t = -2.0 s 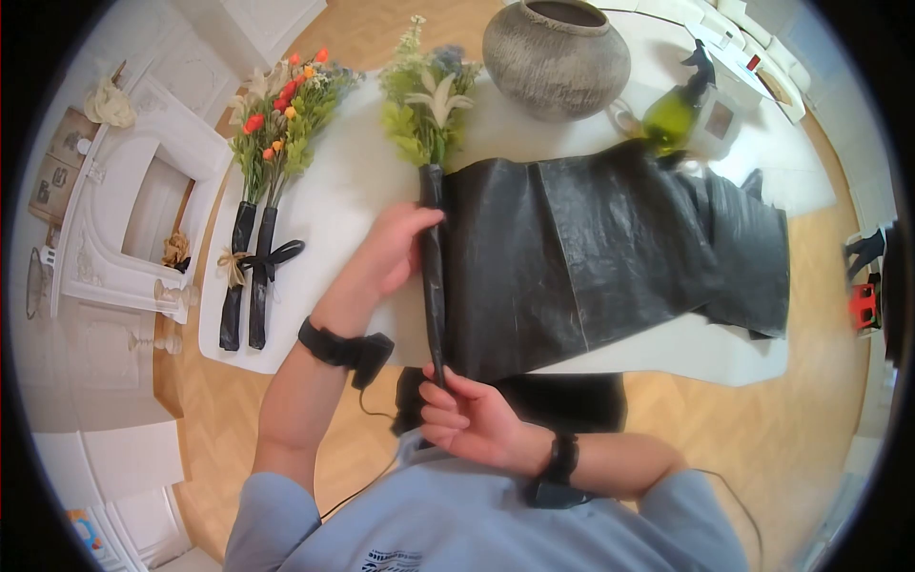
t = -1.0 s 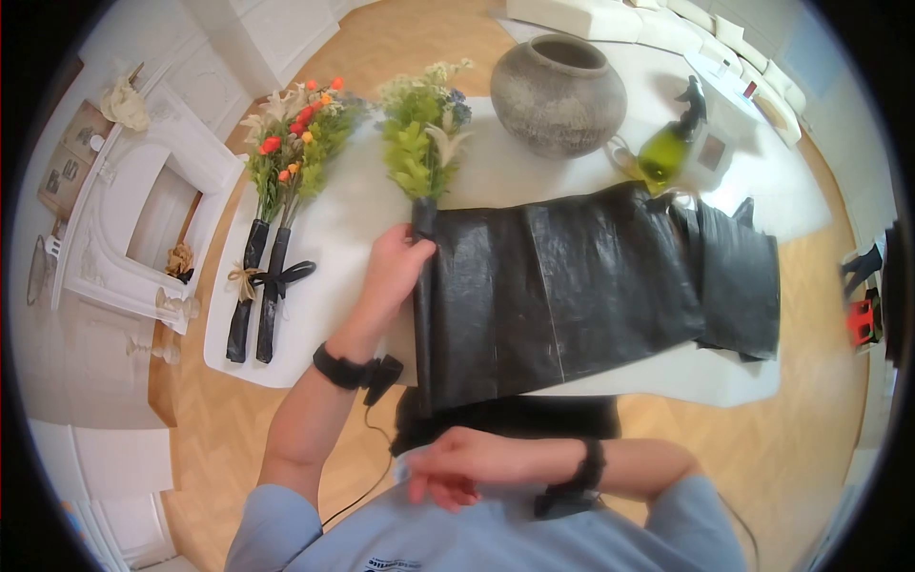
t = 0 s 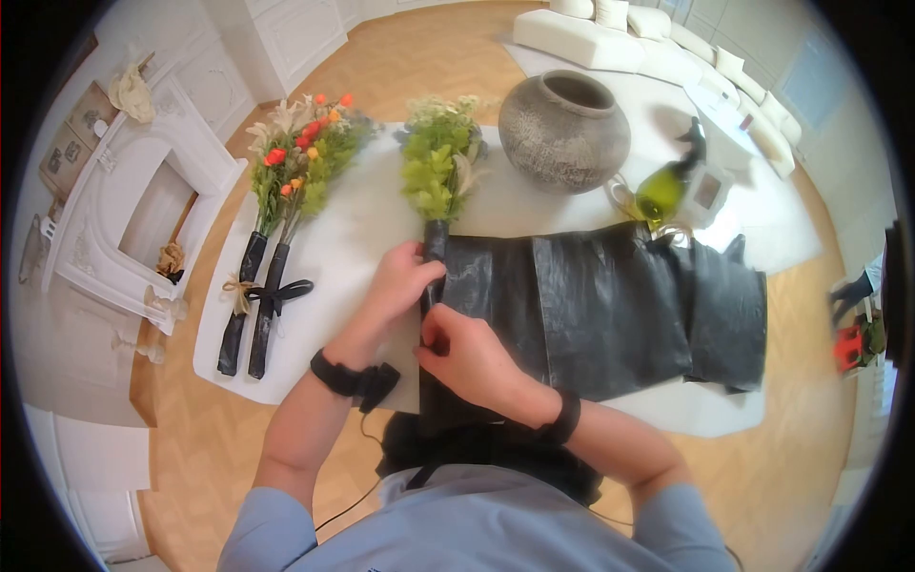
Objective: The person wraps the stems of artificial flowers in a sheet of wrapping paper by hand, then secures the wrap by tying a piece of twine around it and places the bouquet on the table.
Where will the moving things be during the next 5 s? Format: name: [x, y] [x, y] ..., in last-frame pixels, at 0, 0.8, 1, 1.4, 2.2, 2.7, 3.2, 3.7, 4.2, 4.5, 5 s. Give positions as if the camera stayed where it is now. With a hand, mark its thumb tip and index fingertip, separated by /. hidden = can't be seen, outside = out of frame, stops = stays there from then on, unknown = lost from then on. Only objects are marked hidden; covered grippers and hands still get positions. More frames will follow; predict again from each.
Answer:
green leafy bouquet with white and blue flowers: [436, 194] [420, 175] [406, 131] [372, 69] hidden [109, 108] outside [367, 12] outside outside outside
black wrapping paper sheet: [549, 317] [525, 299] [518, 275] [496, 260] [201, 209] [213, 176] [367, 82] [389, 90] [438, 60] [451, 79] [465, 65]
left hand: [440, 268]/[438, 259] [421, 245]/[427, 242] [414, 225]/[417, 220] [375, 216]/[373, 204] [126, 306]/[117, 291] [202, 226]/[183, 214] [407, 85]/[366, 68] [441, 76]/[420, 42] [414, 73]/[398, 45] [385, 94]/[367, 16] [504, 184]/[514, 112]
right hand: [422, 352]/[435, 337] [406, 323]/[429, 299] [401, 296]/[426, 260] [356, 316]/[389, 277] [207, 412]/[210, 365] [303, 338]/[309, 298] [434, 207]/[449, 181] [459, 189]/[456, 186] [523, 147]/[493, 148] [550, 131]/[514, 130] [560, 134]/[532, 142]

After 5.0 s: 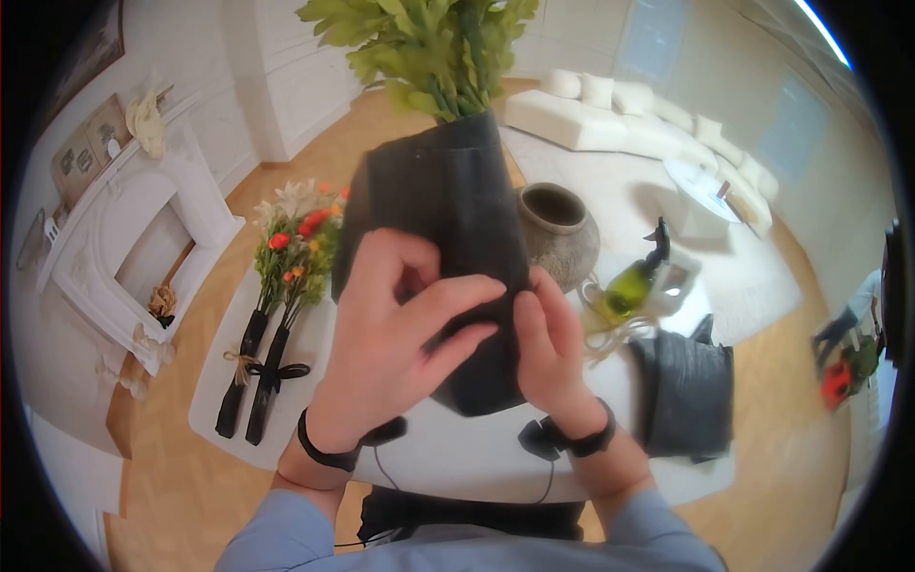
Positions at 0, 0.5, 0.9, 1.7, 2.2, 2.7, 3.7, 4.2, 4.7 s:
green leafy bouquet with white and blue flowers: [446, 60] [384, 77] [318, 107] [670, 53] [649, 59] [605, 62] [572, 70] [496, 77] [464, 121]
black wrapping paper sheet: [450, 236] [450, 245] [434, 291] [535, 323] [492, 301] [534, 315] [495, 324] [372, 313] [377, 306]
left hand: [475, 335]/[483, 291] [464, 291]/[441, 261] [332, 231]/[317, 185] [354, 311]/[373, 286] [240, 284]/[274, 236] [386, 227]/[407, 178] [305, 316]/[349, 284] [320, 254]/[366, 243] [445, 206]/[488, 201]
right hand: [520, 293]/[499, 297] [503, 301]/[481, 313] [496, 322]/[477, 339] [704, 293]/[675, 269] [699, 281]/[671, 254] [672, 294]/[644, 263] [655, 260]/[618, 248] [570, 265]/[529, 274] [505, 286]/[484, 304]

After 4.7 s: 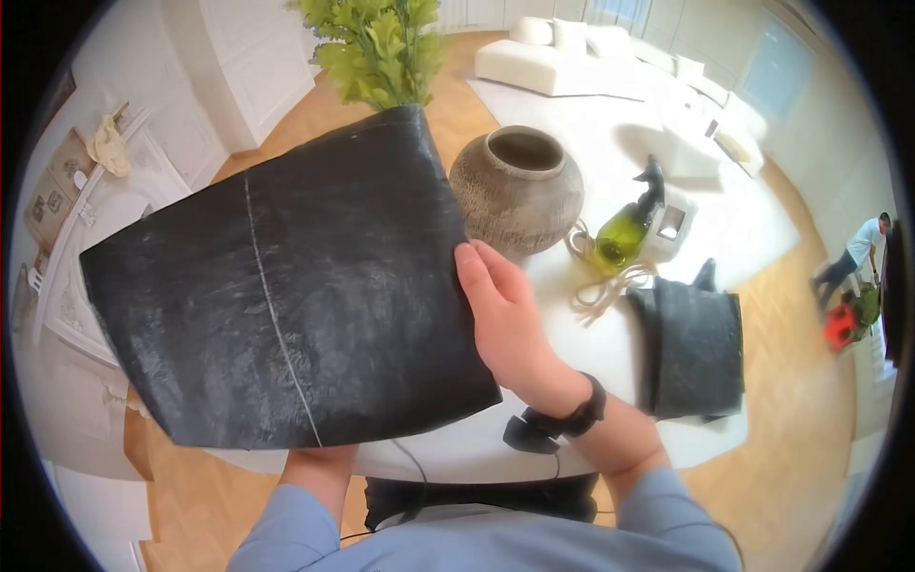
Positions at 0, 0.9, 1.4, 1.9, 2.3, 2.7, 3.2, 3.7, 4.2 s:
green leafy bouquet with white and blue flowers: [386, 60] [360, 110] [378, 103] [369, 86] [370, 83] [356, 87] [351, 97] [362, 76] [345, 74]
black wrapping paper sheet: [315, 293] [343, 288] [353, 290] [347, 302] [345, 289] [340, 292] [347, 281] [353, 296] [342, 273]
left hand: [381, 162]/[434, 148] [347, 146]/[407, 117] [378, 147]/[436, 116] [356, 159]/[426, 119] [357, 156]/[433, 115] [339, 168]/[423, 112] [357, 164]/[410, 105] [344, 160]/[415, 118] [345, 157]/[406, 109]
right hand: [464, 247]/[442, 272] [441, 255]/[399, 276] [430, 260]/[400, 290] [424, 283]/[383, 300] [430, 276]/[398, 302] [430, 297]/[380, 332] [424, 282]/[386, 311] [433, 283]/[383, 300] [429, 281]/[381, 307]

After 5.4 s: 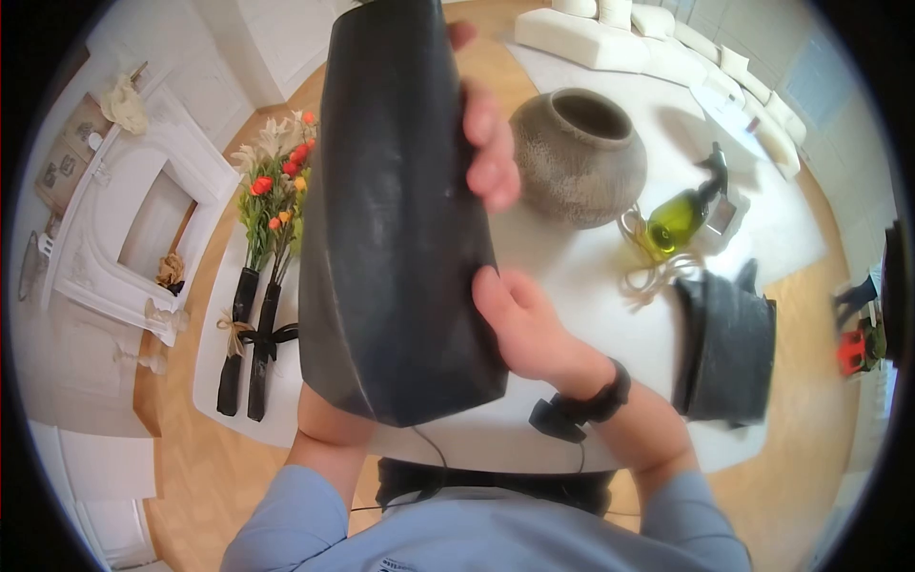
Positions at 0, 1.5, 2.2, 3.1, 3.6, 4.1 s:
black wrapping paper sheet: [397, 229] [400, 213] [388, 222] [415, 210] [415, 252] [402, 229]
left hand: [405, 80]/[477, 24] [431, 74]/[509, 48] [389, 82]/[493, 47] [399, 82]/[549, 36] [367, 91]/[531, 30] [383, 127]/[541, 48]
right hand: [474, 267]/[428, 302] [484, 270]/[440, 300] [490, 242]/[436, 277] [504, 237]/[475, 227] [499, 256]/[438, 269] [525, 228]/[448, 241]

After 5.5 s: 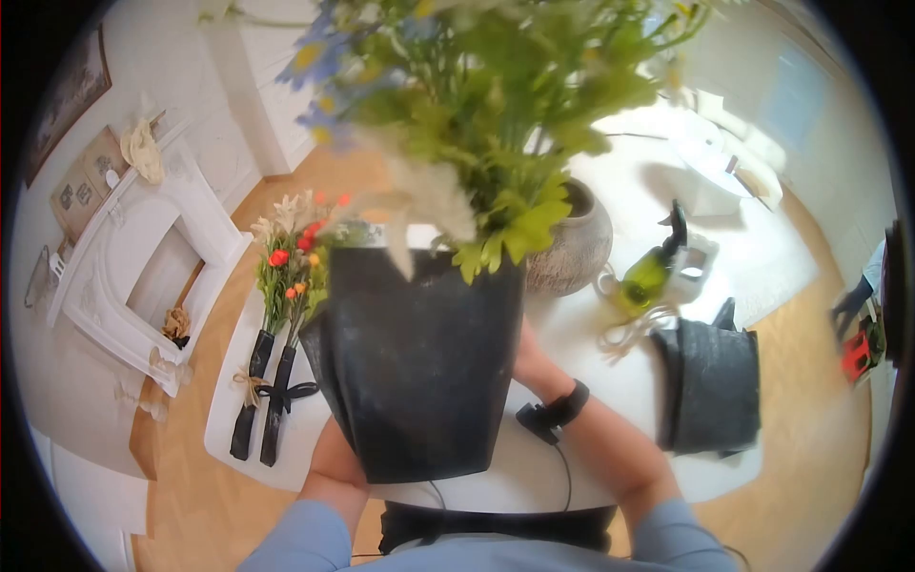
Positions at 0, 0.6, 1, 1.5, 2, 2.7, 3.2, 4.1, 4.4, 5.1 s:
green leafy bouquet with white and blue flowers: [486, 150] [483, 184] [498, 181] [488, 179] [464, 168] [459, 190] [474, 187] [437, 158] [423, 155] [420, 145]
black wrapping paper sheet: [417, 357] [412, 386] [413, 404] [413, 403] [416, 385] [401, 380] [414, 394] [386, 348] [398, 350] [390, 338]
left hand: [459, 288]/[489, 246] [468, 329]/[483, 295] [494, 299]/[508, 275] [485, 286]/[505, 284] [461, 247]/[500, 267] [460, 262]/[501, 269] [486, 269]/[502, 272] [435, 225]/[490, 224] [427, 245]/[485, 232] [432, 253]/[489, 254]
right hand: [498, 310]/[469, 324] [497, 320]/[473, 327] [493, 324]/[472, 330] [493, 313]/[474, 322] [495, 313]/[468, 336] [493, 310]/[457, 326] [488, 317]/[462, 325] [483, 322]/[459, 338] [482, 327]/[459, 348] [484, 326]/[451, 344]

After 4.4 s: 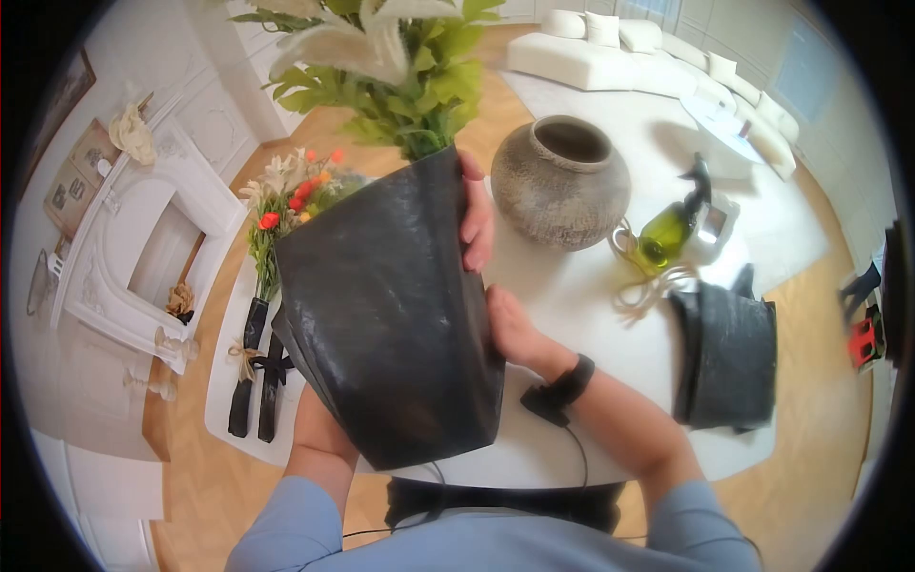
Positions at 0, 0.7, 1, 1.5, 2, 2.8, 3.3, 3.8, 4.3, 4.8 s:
green leafy bouquet with white and blue flowers: [412, 89] [408, 79] [418, 72] [417, 73] [433, 70] [398, 65] [475, 114] [485, 131] [437, 108] [437, 96]
black wrapping paper sheet: [389, 315] [381, 301] [372, 288] [381, 295] [385, 279] [381, 270] [401, 316] [405, 356] [395, 332] [394, 307]
left hand: [416, 189]/[487, 170] [423, 198]/[493, 198] [437, 201]/[499, 210] [416, 173]/[481, 171] [466, 151]/[477, 216] [447, 202]/[484, 248] [453, 209]/[502, 239] [473, 253]/[499, 253] [436, 189]/[498, 208] [435, 198]/[509, 183]
right hand: [487, 285]/[462, 308] [489, 284]/[453, 304] [485, 284]/[455, 302] [475, 294]/[457, 322] [485, 282]/[459, 307] [490, 273]/[457, 291] [497, 274]/[468, 286] [498, 276]/[471, 285] [489, 276]/[453, 286] [492, 276]/[456, 288]

